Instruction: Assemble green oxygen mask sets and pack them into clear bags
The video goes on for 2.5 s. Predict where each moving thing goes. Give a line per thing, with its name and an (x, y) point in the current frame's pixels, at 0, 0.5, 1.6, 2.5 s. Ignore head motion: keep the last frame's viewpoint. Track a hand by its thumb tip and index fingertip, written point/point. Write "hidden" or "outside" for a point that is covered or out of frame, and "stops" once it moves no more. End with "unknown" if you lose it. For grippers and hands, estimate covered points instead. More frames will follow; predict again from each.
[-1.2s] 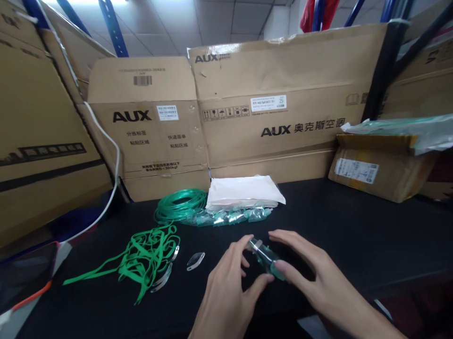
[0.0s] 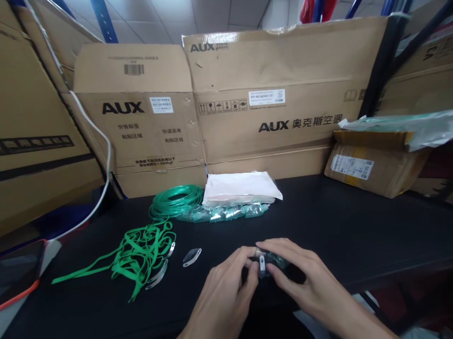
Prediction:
translucent green oxygen mask: (271, 262) (273, 257) (269, 259) (278, 247)
left hand: (254, 262)/(264, 261) (258, 272)/(263, 262) (259, 267)/(264, 275) (248, 275)/(252, 278)
right hand: (268, 266)/(254, 249) (269, 260)/(257, 249) (271, 270)/(251, 254) (280, 256)/(266, 239)

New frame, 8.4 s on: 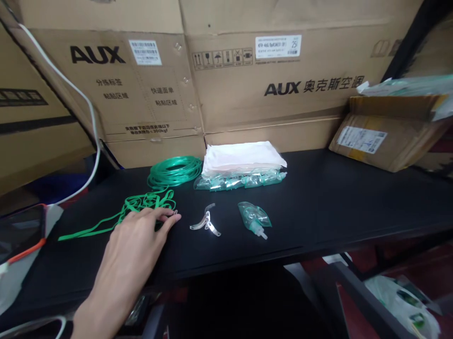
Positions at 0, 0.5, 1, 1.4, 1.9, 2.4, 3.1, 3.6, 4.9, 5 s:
translucent green oxygen mask: (254, 218) (254, 218) (254, 218) (257, 216) (255, 222) (256, 222) (257, 227) stops
silver metal nose clip: (174, 213) (192, 212) (213, 212) (233, 212) (231, 211) (239, 219) (246, 216) (250, 230) (255, 230) (254, 229)
left hand: (176, 216)/(174, 219) (171, 214)/(173, 216) (227, 213)/(231, 218) (231, 214)/(234, 214) (238, 218)/(232, 203) (244, 228)/(243, 212) (241, 223)/(237, 225) (255, 241)/(253, 237) (255, 233)/(251, 240) (259, 232)/(253, 238)

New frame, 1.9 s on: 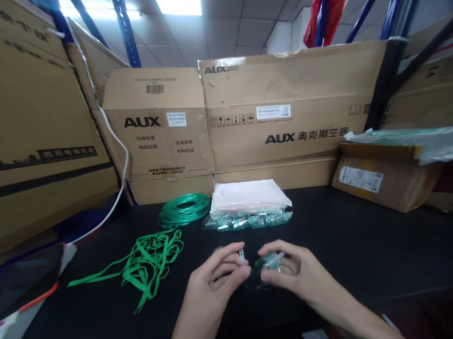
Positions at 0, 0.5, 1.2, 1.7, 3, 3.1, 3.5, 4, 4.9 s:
translucent green oxygen mask: (266, 269) (268, 270) (269, 276) (265, 279) (264, 278) (266, 276) (268, 280) (275, 274) (270, 295)
silver metal nose clip: (242, 256) (250, 266) (257, 263) (262, 280) (267, 280) (266, 279) (265, 280) (271, 266) (267, 279)
left hand: (250, 266)/(243, 247) (256, 277)/(254, 258) (252, 271)/(249, 273) (268, 295)/(266, 289) (268, 285)/(264, 293) (272, 284)/(266, 291) (268, 285)/(265, 286) (276, 270)/(271, 268) (266, 278)/(268, 287)
right hand: (260, 276)/(259, 258) (262, 265)/(259, 258) (259, 293)/(264, 262) (269, 274)/(273, 277) (264, 303)/(259, 266) (265, 303)/(256, 264) (259, 314)/(271, 279) (265, 304)/(278, 282) (272, 282)/(274, 294)

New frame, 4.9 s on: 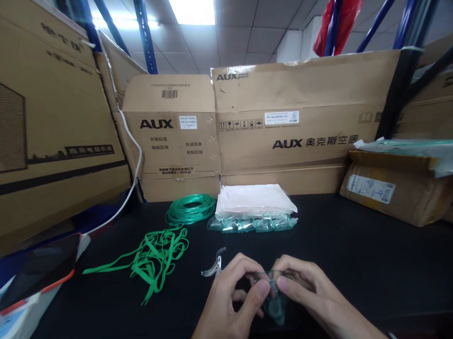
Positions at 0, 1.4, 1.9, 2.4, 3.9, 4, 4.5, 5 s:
translucent green oxygen mask: (273, 298) (276, 281) (275, 283) (275, 284) (272, 295) (271, 295) (272, 297) (274, 297)
silver metal nose clip: (271, 281) (268, 277) (268, 280) (270, 280) (276, 305) (276, 306) (277, 309) (279, 308)
left hand: (270, 278)/(271, 288) (269, 281)/(269, 276) (268, 280)/(270, 278) (270, 280)/(272, 279) (277, 302)/(274, 298) (277, 301)/(274, 301) (276, 300)/(276, 315) (266, 295)/(276, 313)
right hand: (276, 283)/(278, 296) (269, 293)/(272, 280) (270, 284)/(272, 286) (271, 293)/(275, 289) (281, 305)/(285, 320) (283, 303)/(285, 320) (283, 304)/(284, 324) (274, 304)/(285, 326)

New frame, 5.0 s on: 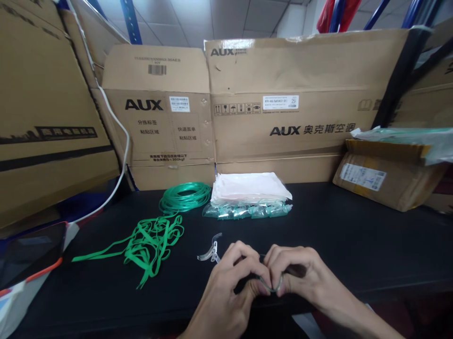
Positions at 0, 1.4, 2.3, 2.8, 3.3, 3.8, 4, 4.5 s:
left hand: (260, 276)/(270, 292) (269, 281)/(268, 277) (267, 283)/(271, 263) (262, 287)/(271, 288) (254, 287)/(271, 292) (255, 289)/(272, 298) (256, 284)/(266, 300) (272, 295)/(273, 266)
right hand: (269, 285)/(279, 304) (275, 280)/(271, 268) (281, 276)/(273, 273) (274, 277)/(275, 286) (272, 276)/(273, 283) (269, 278)/(272, 284) (268, 280)/(270, 285) (292, 277)/(286, 279)

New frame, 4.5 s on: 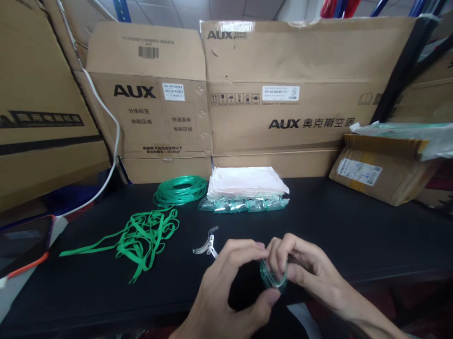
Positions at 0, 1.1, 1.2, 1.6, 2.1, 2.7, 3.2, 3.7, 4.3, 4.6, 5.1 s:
translucent green oxygen mask: (273, 274) (265, 256) (263, 255) (258, 261) (260, 256) (260, 256) (260, 258) (260, 257) (259, 257) (277, 240) (308, 234)
silver metal nose clip: (275, 282) (257, 255) (256, 255) (251, 252) (253, 255) (253, 257) (252, 258) (252, 258) (250, 257) (268, 240) (296, 230)
green elastic strap: hidden hidden hidden hidden hidden hidden hidden (138, 243) (162, 185) (258, 205) (256, 241)
left hand: (268, 288)/(270, 260) (252, 261)/(258, 272) (250, 257)/(262, 281) (250, 256)/(256, 288) (240, 263)/(252, 270) (184, 242)/(192, 234) (151, 245)/(145, 249) (147, 245)/(135, 252) (177, 187)/(171, 191) (257, 228)/(257, 231) (228, 268)/(234, 271)
right hand: (289, 270)/(282, 273) (267, 270)/(259, 247) (269, 266)/(257, 242) (260, 271)/(252, 244) (262, 263)/(250, 242) (263, 268)/(251, 242) (263, 269)/(252, 243) (263, 273)/(252, 244) (261, 270)/(251, 242) (277, 248)/(266, 232) (303, 236)/(293, 223)

